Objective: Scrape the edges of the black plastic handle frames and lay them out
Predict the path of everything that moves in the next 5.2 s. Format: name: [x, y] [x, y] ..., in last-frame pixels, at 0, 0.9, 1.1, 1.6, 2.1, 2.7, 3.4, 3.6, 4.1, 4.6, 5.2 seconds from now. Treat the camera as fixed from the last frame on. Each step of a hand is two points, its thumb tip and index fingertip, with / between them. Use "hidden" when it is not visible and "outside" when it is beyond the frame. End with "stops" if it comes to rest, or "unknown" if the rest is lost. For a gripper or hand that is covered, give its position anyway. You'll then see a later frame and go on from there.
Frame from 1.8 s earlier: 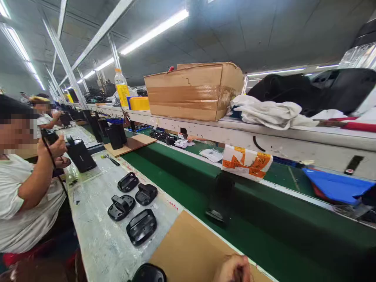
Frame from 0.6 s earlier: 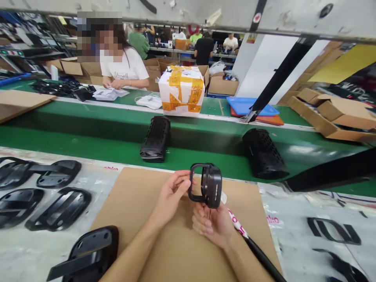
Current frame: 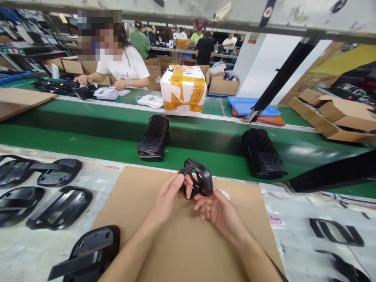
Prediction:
black plastic handle frame: [197, 179] [200, 192] [201, 195] [200, 193] [181, 190] [198, 192] [197, 192] [197, 190] [177, 198] [212, 253] [206, 232]
hammer with white taped head: [224, 196] [230, 233] [217, 233] [234, 229] [251, 233] [223, 250] [230, 245] [229, 240] [239, 227] [252, 244] [252, 244]
left hand: [183, 174]/[189, 186] [193, 180]/[191, 195] [193, 180]/[192, 195] [191, 179]/[190, 195] [168, 165]/[161, 186] [188, 177]/[186, 193] [187, 176]/[187, 193] [187, 174]/[186, 190] [160, 166]/[154, 188] outside/[194, 272] [203, 200]/[207, 194]
right hand: [211, 187]/[196, 199] [227, 227]/[225, 210] [216, 225]/[213, 209] [220, 224]/[220, 206] [234, 222]/[237, 198] [214, 216]/[209, 205] [214, 210]/[211, 202] [212, 213]/[208, 201] [229, 217]/[224, 206] unknown

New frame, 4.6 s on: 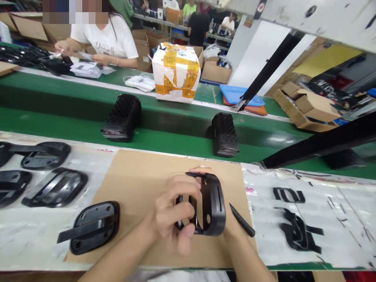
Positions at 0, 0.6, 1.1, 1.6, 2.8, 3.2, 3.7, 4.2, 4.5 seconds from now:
black plastic handle frame: [203, 204] [198, 195] [197, 190] [193, 187] [187, 184] [190, 190] [192, 194] [197, 190] [196, 190]
left hand: [193, 225]/[189, 218] [195, 172]/[198, 168] [194, 170]/[197, 170] [193, 168]/[193, 170] [193, 179]/[193, 175] [197, 171]/[200, 170] [196, 175]/[198, 172] [194, 176]/[198, 171] [192, 175]/[200, 169]

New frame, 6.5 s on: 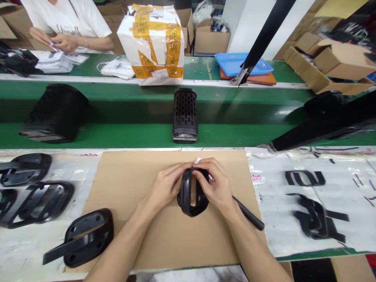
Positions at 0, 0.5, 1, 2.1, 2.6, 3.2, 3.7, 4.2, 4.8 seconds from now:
black plastic handle frame: [193, 191] [195, 189] [208, 180] [184, 173] [185, 174] [186, 175] [158, 188] [179, 172] [186, 173]
hammer with white taped head: [234, 198] [234, 198] [234, 198] [220, 207] [215, 215] [215, 216] [233, 207] [227, 213] [213, 213]
left hand: [185, 174]/[196, 166] [189, 172]/[196, 167] [199, 223]/[202, 194] [181, 160]/[182, 175] [182, 160]/[179, 177] [183, 160]/[182, 175] [138, 156]/[137, 179] [170, 157]/[165, 174] [181, 158]/[180, 173]
right hand: [196, 170]/[194, 167] [196, 168]/[195, 169] [199, 161]/[196, 166] [205, 192]/[202, 190] [204, 195]/[210, 207] [204, 195]/[208, 203] [220, 195]/[218, 184] [216, 202]/[213, 194] [202, 191]/[208, 203]

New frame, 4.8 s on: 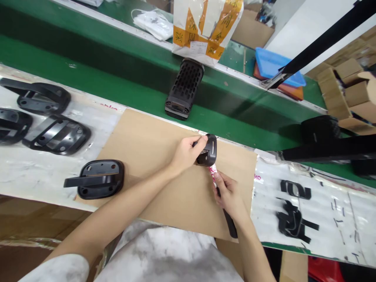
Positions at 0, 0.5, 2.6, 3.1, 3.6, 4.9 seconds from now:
black plastic handle frame: [206, 150] [208, 150] [181, 160] [239, 251] outside [203, 149]
hammer with white taped head: [219, 191] [223, 192] [219, 194] [238, 180] [238, 180] [226, 189]
left hand: [207, 135]/[199, 149] [207, 135]/[200, 149] [175, 116]/[158, 138] unknown
right hand: [215, 171]/[213, 183] [215, 170]/[211, 179] [216, 185]/[214, 173] [219, 209]/[216, 172] [214, 223]/[214, 211] [222, 186]/[224, 188]

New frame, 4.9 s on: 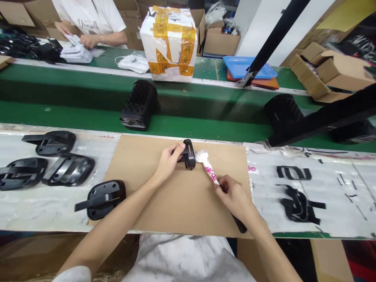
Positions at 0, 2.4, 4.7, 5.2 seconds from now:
black plastic handle frame: [187, 154] [163, 162] hidden hidden
hammer with white taped head: [220, 187] [219, 187] [206, 173] [206, 177]
black plastic handle frame: [106, 199] [106, 199] [106, 199] [143, 169]
left hand: [185, 143]/[176, 156] [148, 133]/[156, 155] unknown
right hand: [215, 185]/[219, 187] [213, 186]/[213, 177] [202, 167]/[197, 166] [267, 164]/[266, 165]

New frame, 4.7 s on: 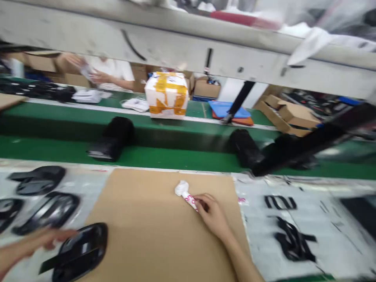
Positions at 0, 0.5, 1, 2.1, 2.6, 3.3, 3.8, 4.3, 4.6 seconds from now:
black plastic handle frame: [79, 251] [139, 202] [171, 176] [182, 188] [187, 190] [190, 195] [201, 189] [203, 186] [203, 185]
black U-shaped plastic strip: [284, 201] [284, 201] [253, 182] [181, 192] [190, 191] [179, 196] [191, 180] [192, 177] [191, 176]
right hand: [196, 201]/[192, 199] [256, 195]/[255, 197] [259, 190]/[257, 190] [192, 194]/[186, 193] [183, 201]/[193, 174] [192, 210]/[194, 174] [203, 205]/[212, 174] [205, 195]/[213, 168] [203, 199]/[212, 168]

